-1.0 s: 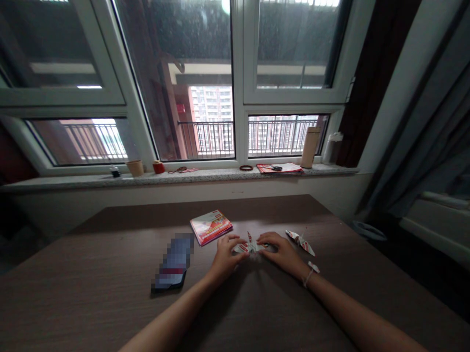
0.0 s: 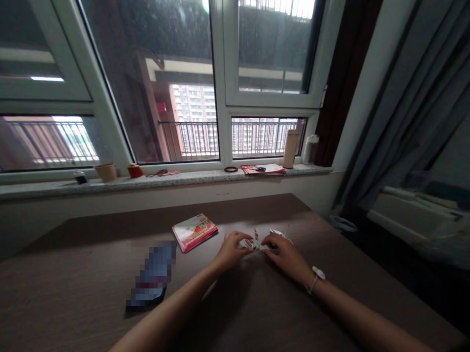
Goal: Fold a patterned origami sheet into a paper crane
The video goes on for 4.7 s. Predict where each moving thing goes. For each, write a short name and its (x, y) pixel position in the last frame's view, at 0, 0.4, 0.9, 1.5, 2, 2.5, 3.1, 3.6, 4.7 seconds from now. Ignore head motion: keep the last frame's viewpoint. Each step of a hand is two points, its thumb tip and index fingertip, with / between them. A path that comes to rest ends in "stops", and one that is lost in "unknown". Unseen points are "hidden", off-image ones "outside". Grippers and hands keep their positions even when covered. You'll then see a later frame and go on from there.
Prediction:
white patterned paper crane: (256, 243) (264, 244) (269, 238) (274, 234) (275, 238) stops
red, white and blue origami sheet: (195, 231) (195, 231) (195, 231) (195, 231) (195, 231) (195, 233) (197, 234) (200, 235) (223, 245)
left hand: (252, 250)/(252, 239) (261, 249)/(261, 237) (261, 246)/(261, 237) (258, 246)/(259, 238) (233, 246)/(234, 241) (216, 250)/(209, 239) (209, 245)/(208, 240) (212, 239)/(214, 240) (232, 261)/(235, 257)
right hand: (265, 249)/(262, 247) (272, 251)/(269, 250) (274, 247)/(273, 246) (276, 243)/(277, 242) (253, 254)/(249, 255) (238, 254)/(233, 254) (239, 255)/(234, 254) (243, 250)/(238, 251) (250, 250)/(242, 254)

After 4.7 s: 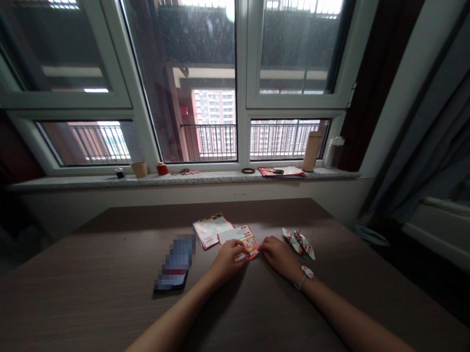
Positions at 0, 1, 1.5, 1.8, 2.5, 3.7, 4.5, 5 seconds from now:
red, white and blue origami sheet: (239, 242) (245, 250) (247, 251) (252, 257) stops
left hand: (248, 259)/(250, 255) (254, 263)/(252, 245) (251, 265)/(244, 244) (251, 261)/(252, 247) (249, 258)/(249, 246) (253, 260)/(244, 243) (252, 263)/(246, 245) (256, 265)/(251, 241)
right hand: (266, 250)/(258, 253) (256, 256)/(250, 243) (258, 260)/(260, 243) (253, 260)/(250, 245) (262, 254)/(260, 241) (259, 256)/(265, 240) (261, 258)/(259, 243) (261, 259)/(255, 243)

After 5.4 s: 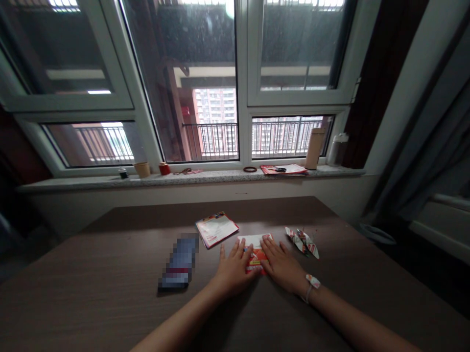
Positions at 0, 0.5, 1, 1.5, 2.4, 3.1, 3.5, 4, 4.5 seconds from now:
left hand: (262, 267)/(254, 246) (258, 267)/(250, 243) (255, 278)/(256, 254) (252, 260)/(250, 259) (248, 255)/(252, 246) (248, 255)/(252, 252) (248, 256)/(252, 252) (247, 252)/(251, 249) (246, 250)/(250, 248)
right hand: (261, 260)/(260, 243) (264, 261)/(263, 239) (267, 279)/(261, 254) (268, 263)/(272, 265) (270, 255)/(264, 244) (268, 256)/(264, 252) (268, 257)/(264, 252) (267, 253)/(262, 246) (267, 252)/(262, 245)

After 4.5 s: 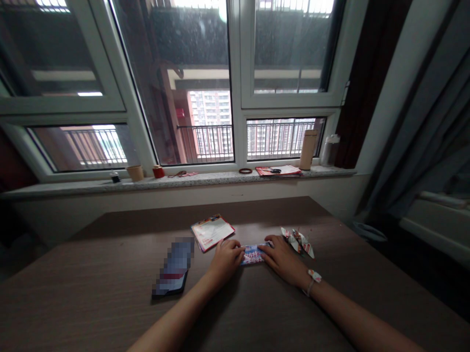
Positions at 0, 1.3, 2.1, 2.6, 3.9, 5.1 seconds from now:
left hand: (242, 253)/(246, 250) (245, 257)/(248, 253) (245, 258)/(248, 254) (251, 264)/(253, 260) (247, 260)/(248, 249) (247, 260)/(247, 248)

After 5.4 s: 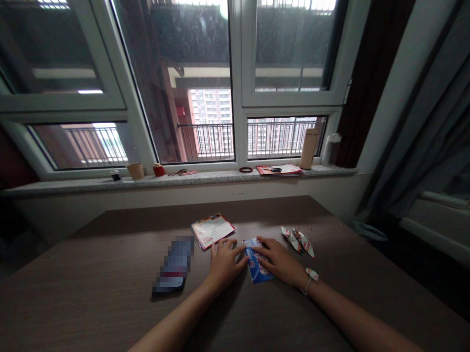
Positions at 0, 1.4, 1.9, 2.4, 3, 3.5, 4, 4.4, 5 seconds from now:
red, white and blue origami sheet: (258, 260) (257, 262) (258, 263) (259, 267) stops

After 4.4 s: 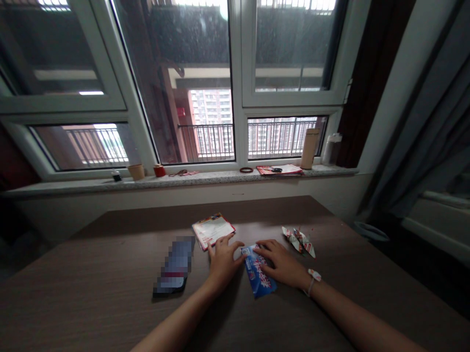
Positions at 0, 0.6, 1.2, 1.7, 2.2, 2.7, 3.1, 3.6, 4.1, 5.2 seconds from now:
right hand: (262, 267)/(252, 250) (263, 266)/(253, 250) (263, 267)/(253, 249) (261, 267)/(253, 249) (259, 268)/(256, 247) (259, 269)/(257, 246) (262, 253)/(257, 246) (259, 250)/(257, 247) (260, 253)/(256, 250) (260, 254)/(254, 251)

